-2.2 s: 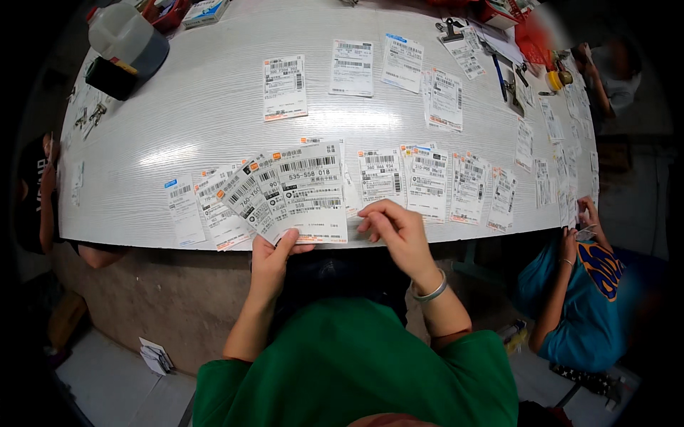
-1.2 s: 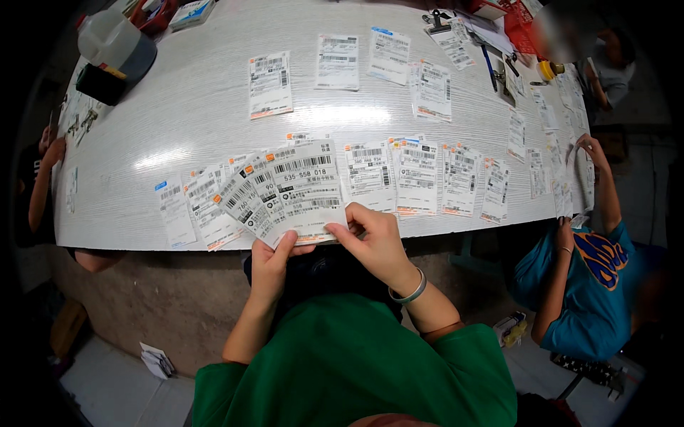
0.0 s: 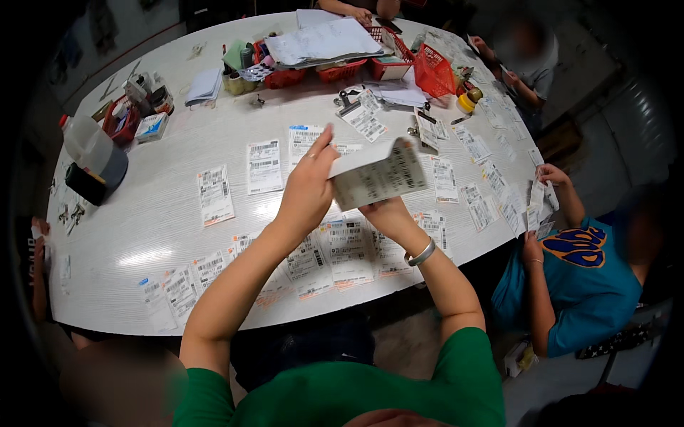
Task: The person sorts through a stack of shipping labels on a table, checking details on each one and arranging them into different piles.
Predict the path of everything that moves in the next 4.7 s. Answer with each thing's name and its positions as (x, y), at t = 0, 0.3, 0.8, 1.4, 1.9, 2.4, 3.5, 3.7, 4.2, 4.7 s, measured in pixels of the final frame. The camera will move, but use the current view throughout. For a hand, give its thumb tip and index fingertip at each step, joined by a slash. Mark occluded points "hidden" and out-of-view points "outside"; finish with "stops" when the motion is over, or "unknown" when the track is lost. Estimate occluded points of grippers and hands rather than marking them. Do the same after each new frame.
blue pen: (384, 145) (381, 160) (372, 193) (385, 179) (400, 132) (396, 139) stops
shipping labels topped by 535-558: (379, 174) (401, 169) (332, 114) (339, 148) (323, 159) (283, 245) (280, 266) (290, 263) (354, 270) (395, 359)
shipping label 760-Y502: hidden hidden hidden hidden (290, 155) (232, 258) (238, 282) (242, 284) (297, 344) (293, 326)
left hand: (327, 169)/(340, 150) (361, 154)/(367, 148) (333, 141)/(347, 142) (336, 169)/(345, 168) (311, 180)/(319, 179) (263, 279)/(269, 267) (259, 309)/(267, 298) (258, 308)/(268, 301) (290, 355)/(296, 358) (292, 352)/(295, 351)
right hand: (358, 191)/(359, 179) (349, 204)/(350, 198) (355, 209)/(351, 205) (369, 178)/(368, 177) (393, 143)/(404, 147) (321, 253)/(311, 254) (304, 280)/(309, 288) (320, 277)/(324, 280) (407, 256)/(408, 273) (339, 353)/(348, 355)

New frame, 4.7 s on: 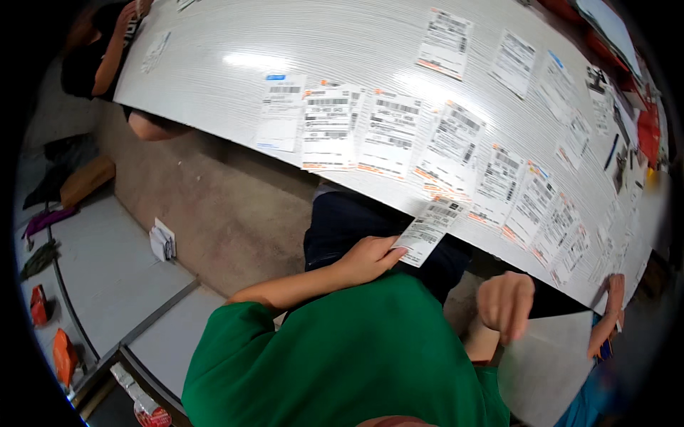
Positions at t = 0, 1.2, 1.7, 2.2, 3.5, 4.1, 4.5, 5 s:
shipping labels topped by 535-558: (545, 365) (463, 315) (528, 377) (494, 234) (232, 105) stops
shipping label 760-Y502: (427, 231) (490, 269) (533, 229) (533, 205) stops
shipping labels topped by 770-H03: (329, 127) hidden hidden hidden (328, 128) (311, 146) (275, 107) (339, 105)
left hand: (403, 252)/(402, 251) (451, 279)/(436, 281) (504, 244)/(488, 267) (470, 222)/(478, 226) (315, 191)/(325, 176) (304, 164)/(299, 139) (276, 146)/(287, 133) (337, 147)/(346, 134)
right hand: (486, 310)/(484, 313) (505, 311)/(500, 309) (536, 346)/(532, 343) (501, 256)/(505, 262) (339, 95)/(346, 81) (318, 119)/(317, 103) (470, 154)/(463, 120) (522, 299)/(522, 284)

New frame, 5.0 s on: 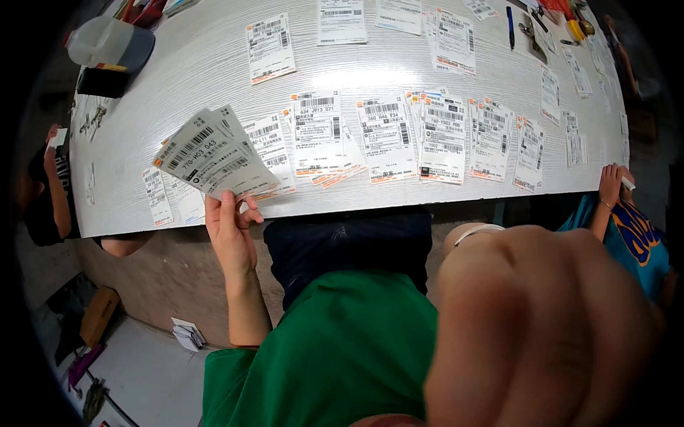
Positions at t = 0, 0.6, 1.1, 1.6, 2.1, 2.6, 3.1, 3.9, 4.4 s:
shipping label 760-Y502: (442, 138) (442, 138) (442, 148) (308, 117) (152, 120) (178, 95) (144, 104) (151, 94) (151, 94)
shipping labels topped by 770-H03: (214, 156) (249, 146) (277, 136) (260, 85) (155, 113) (177, 83) (126, 101) (149, 90) (149, 90)
label stack with blue and yellow marks: (432, 130) (432, 130) (439, 145) (315, 111) (156, 118) (181, 98) (148, 104) (149, 99) (149, 99)
left hand: (224, 192)/(229, 176) (253, 184)/(261, 170) (276, 174)/(286, 160) (264, 144)/(270, 121) (157, 141)/(154, 126) (180, 106)/(167, 91) (153, 104)/(149, 100) (152, 78)/(138, 65) (227, 94)/(216, 62)
right hand: (404, 257)/(381, 242) (415, 100)/(414, 84) (443, 126)/(443, 110) (345, 93)/(351, 84) (168, 103)/(166, 93) (199, 88)/(187, 80) (218, 153)/(197, 133) (543, 195)/(547, 190) (521, 178)/(538, 180)

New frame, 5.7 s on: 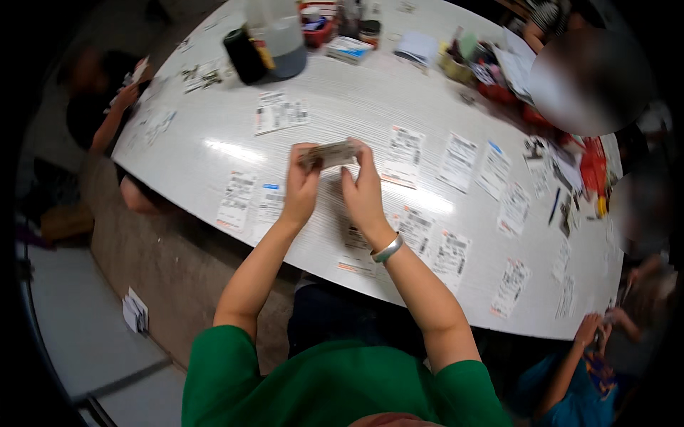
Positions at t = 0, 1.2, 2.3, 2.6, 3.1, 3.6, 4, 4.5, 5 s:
shipping labels topped by 535-558: (236, 200) (236, 200) (244, 192) (275, 187) (254, 181) (265, 181) (248, 187) (250, 190) (263, 196)
small stack of orange-marked labels: (328, 156) (270, 116) stops
shipping label with blue header: (269, 205) (269, 205) (281, 219) (324, 206) (283, 202) (290, 202) (276, 206) (277, 209) (298, 203)
orange-marked shipping label: (358, 248) (358, 248) (358, 248) (358, 248) (351, 244) (325, 253) (323, 251) (308, 265) (309, 268)
left hand: (321, 167)/(320, 152) (214, 180)/(205, 168) (241, 207)/(232, 196) (276, 209)/(284, 200) (261, 208)/(261, 196) (267, 207)/(269, 197) (251, 213)/(256, 202) (251, 213)/(257, 204) (276, 219)/(279, 207)
right hand: (347, 173)/(353, 146) (359, 252)/(357, 229) (300, 203)/(306, 198) (354, 208)/(353, 210) (369, 230)/(374, 218) (360, 241)/(367, 229) (335, 224)/(343, 209) (332, 229)/(332, 225) (328, 245)/(331, 242)

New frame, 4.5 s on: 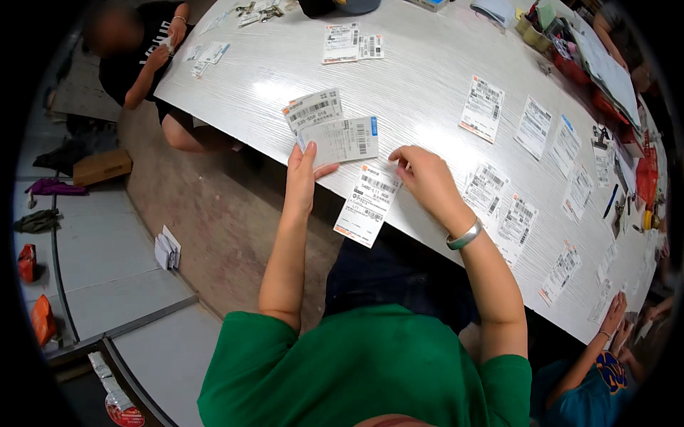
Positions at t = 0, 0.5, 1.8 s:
shipping labels topped by 535-558: (314, 113) (328, 119) (354, 113)
shipping label with blue header: (340, 140) (366, 135) (421, 159)
orange-marked shipping label: (368, 203) (369, 206) (388, 131)
shipping labels topped by 634: (483, 195) (483, 195) (460, 223)
left hand: (312, 140)/(318, 132) (340, 148)/(344, 137) (374, 147)/(380, 141)
right hand: (401, 166)/(401, 162) (394, 183)/(398, 181) (476, 206)/(480, 191)

